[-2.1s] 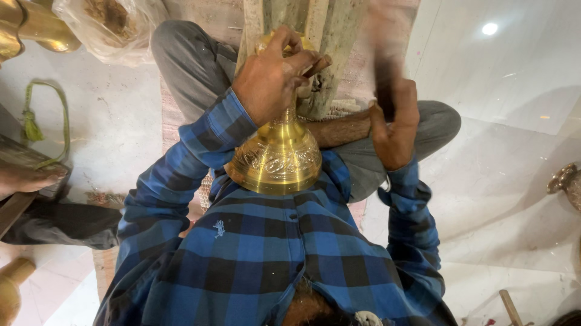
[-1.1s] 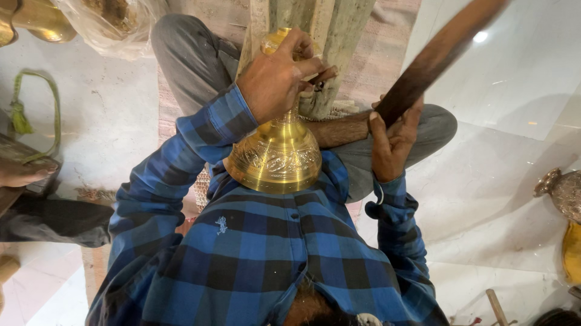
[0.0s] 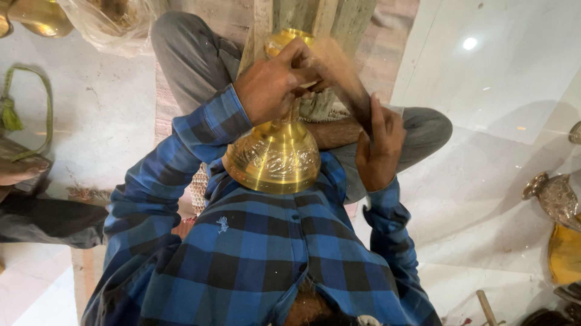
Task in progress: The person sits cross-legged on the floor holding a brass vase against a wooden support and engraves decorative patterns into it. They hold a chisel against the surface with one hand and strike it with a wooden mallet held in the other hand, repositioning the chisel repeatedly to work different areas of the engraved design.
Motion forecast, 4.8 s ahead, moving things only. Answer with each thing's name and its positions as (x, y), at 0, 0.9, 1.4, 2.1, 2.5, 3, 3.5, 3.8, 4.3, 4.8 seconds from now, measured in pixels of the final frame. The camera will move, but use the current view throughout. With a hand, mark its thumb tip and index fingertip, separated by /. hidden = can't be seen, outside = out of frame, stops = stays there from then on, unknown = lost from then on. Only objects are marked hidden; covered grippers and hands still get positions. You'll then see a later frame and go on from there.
flat wooden mallet: (347, 83) (398, 76) (424, 75) (400, 87) (344, 89) (361, 89) (384, 98) (335, 87) (387, 95) (358, 88)
small metal chisel: (314, 87) (313, 88) (315, 87) (315, 87) (310, 91) (312, 92) (309, 94) (308, 94) (307, 96) (281, 77)
left hand: (302, 88)/(323, 69) (294, 95)/(319, 72) (295, 88)/(323, 68) (299, 93)/(323, 68) (298, 97)/(316, 84) (299, 99)/(319, 79) (301, 101)/(317, 79) (300, 102)/(309, 90) (298, 104)/(312, 85) (291, 83)/(296, 68)
right hand: (364, 133)/(384, 100) (368, 130)/(398, 101) (373, 131)/(392, 96) (371, 129)/(406, 99) (370, 130)/(387, 101) (368, 135)/(384, 105) (366, 138)/(383, 109) (366, 132)/(382, 103) stops

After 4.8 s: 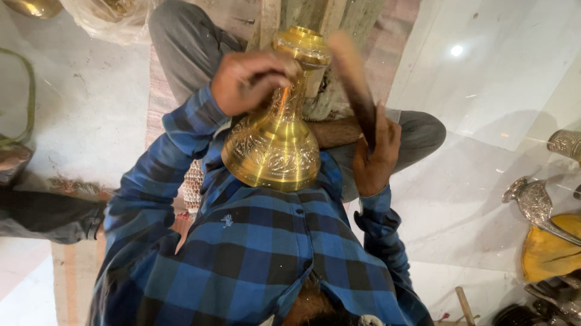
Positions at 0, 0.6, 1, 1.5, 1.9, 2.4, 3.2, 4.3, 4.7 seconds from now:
flat wooden mallet: (357, 89) (359, 74) (345, 113) (349, 104) (364, 65) (348, 54) (342, 49) (335, 57) (398, 55)
small metal chisel: (283, 74) (298, 61) (229, 93) (242, 90) (304, 64) (301, 61) (304, 63) (308, 72) (311, 71)
left hand: (292, 81)/(299, 67) (296, 67)/(300, 34) (238, 86)/(231, 62) (250, 97)/(245, 72) (296, 78)/(301, 48) (297, 76)/(307, 49) (295, 68)/(308, 48) (293, 76)/(314, 60) (295, 76)/(323, 59)
right hand: (364, 138)/(380, 104) (374, 124)/(387, 88) (324, 142)/(326, 131) (326, 125)/(331, 115) (362, 117)/(385, 89) (382, 103)/(388, 67) (370, 96)/(370, 61) (373, 115)/(374, 73) (378, 103)/(410, 73)

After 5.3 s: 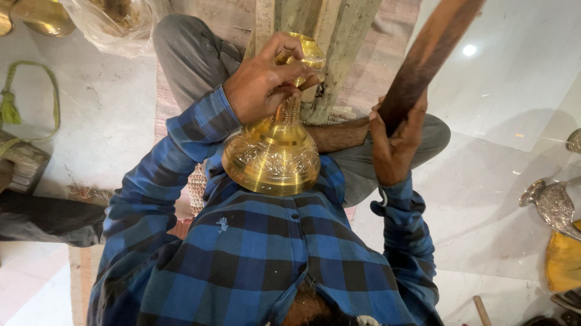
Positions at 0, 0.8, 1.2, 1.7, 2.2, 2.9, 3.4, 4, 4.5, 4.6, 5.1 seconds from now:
flat wooden mallet: (425, 56) (397, 60) (350, 74) (344, 79) (369, 65) (362, 45) (323, 51) (323, 49) (320, 56) (346, 39) (317, 63)
small metal chisel: (307, 83) (309, 81) (307, 85) (307, 88) (305, 65) (300, 69) (298, 76) (296, 73) (294, 80) (296, 73) (289, 86)
left hand: (293, 87)/(310, 71) (296, 87)/(315, 62) (300, 91)/(318, 67) (298, 97)/(313, 77) (296, 82)/(300, 51) (298, 84)/(300, 47) (296, 85)/(298, 62) (297, 80)/(294, 60) (293, 89)/(293, 66) (291, 89)/(291, 58) (292, 94)/(291, 74)
right hand: (378, 113)/(420, 76) (367, 98)/(380, 93) (379, 98)/(384, 88) (378, 110)/(383, 100) (369, 106)/(386, 98) (403, 74)/(408, 65) (385, 63)/(383, 52) (379, 62)/(378, 45) (383, 68)/(380, 51) (375, 65)/(376, 43) (379, 59)/(379, 60)

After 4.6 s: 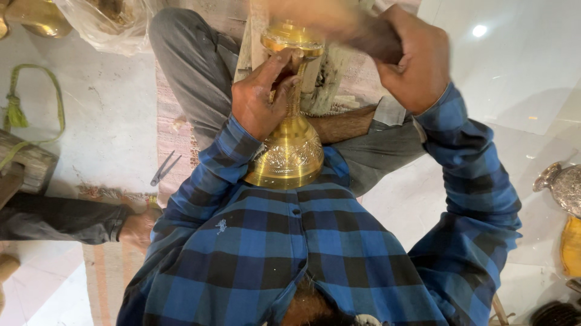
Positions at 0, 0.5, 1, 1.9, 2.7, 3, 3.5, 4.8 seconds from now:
engraved brass vase: (289, 129) (290, 130) (288, 130) (281, 119) (280, 115) (279, 117) (283, 125) (287, 130)
flat wooden mallet: (345, 24) (316, 51) (333, 58) (334, 127) (313, 175) (359, 131) (391, 71) (329, 69)
small metal chisel: (295, 63) (288, 77) (279, 76) (209, 112) (214, 87) (207, 84) (300, 92) (305, 93)
left hand: (291, 79)/(289, 48) (292, 85)/(290, 64) (285, 76)/(282, 65) (221, 114)/(202, 99) (228, 77)/(208, 59) (217, 75)/(198, 56) (300, 106)/(301, 87) (305, 108)/(306, 76)
right hand: (376, 51)/(377, 27) (380, 44)/(380, 45) (392, 91)/(391, 71) (314, 165)/(321, 138) (302, 183)/(323, 165) (325, 159)/(333, 153) (366, 103)/(383, 99) (355, 83)/(358, 66)

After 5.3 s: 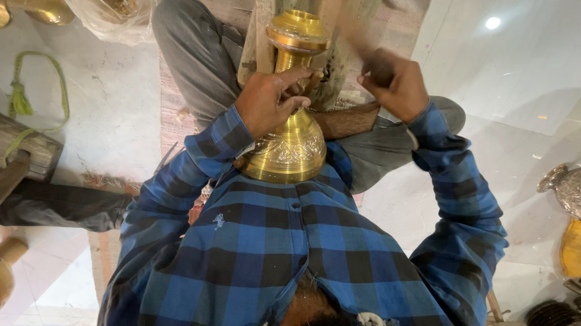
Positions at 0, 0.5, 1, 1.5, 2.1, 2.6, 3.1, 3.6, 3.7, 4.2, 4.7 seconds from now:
flat wooden mallet: (365, 47) (338, 67) (338, 69) (375, 58) (348, 71) (345, 75) (343, 77) (352, 71) (359, 61) (340, 75) (340, 77)
left hand: (308, 102)/(308, 80) (306, 104)/(312, 72) (309, 104)/(313, 74) (308, 107)/(308, 88) (306, 108)/(318, 75) (305, 108)/(316, 76) (302, 108)/(313, 78) stops
right hand: (362, 86)/(367, 72) (361, 85)/(368, 73) (363, 90)/(369, 77) (366, 94)/(370, 82) (368, 88)/(372, 80) (372, 90)/(377, 79) (368, 92)/(372, 83) (368, 95)/(372, 82) (366, 88)/(375, 79) (364, 90)/(374, 80) (371, 94)/(376, 81)

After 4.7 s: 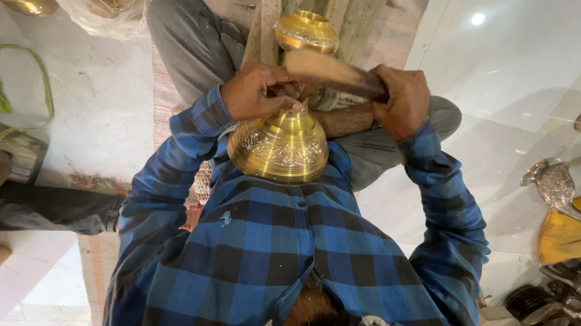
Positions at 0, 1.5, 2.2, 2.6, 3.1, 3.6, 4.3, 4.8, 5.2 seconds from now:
flat wooden mallet: (339, 75) (345, 70) (411, 41) (332, 73) (359, 47) (413, 40) (340, 108) (353, 126) (341, 121)
small metal chisel: (303, 94) (300, 91) (295, 90) (293, 92) (289, 88) (290, 88) (222, 101) (219, 80) (223, 93)
left hand: (299, 109)/(312, 81) (296, 107)/(307, 83) (293, 103)/(304, 78) (293, 103)/(304, 80) (290, 100)/(297, 77) (290, 100)/(298, 74) (224, 97)/(212, 80) (222, 64)/(211, 48) (228, 86)/(219, 70)
right hand: (369, 92)/(375, 80) (372, 91)/(376, 82) (372, 83)/(380, 73) (374, 82)/(378, 72) (365, 84)/(379, 74) (361, 74)/(373, 69) (324, 124)/(314, 120) (343, 146)/(330, 147) (332, 141)/(322, 133)

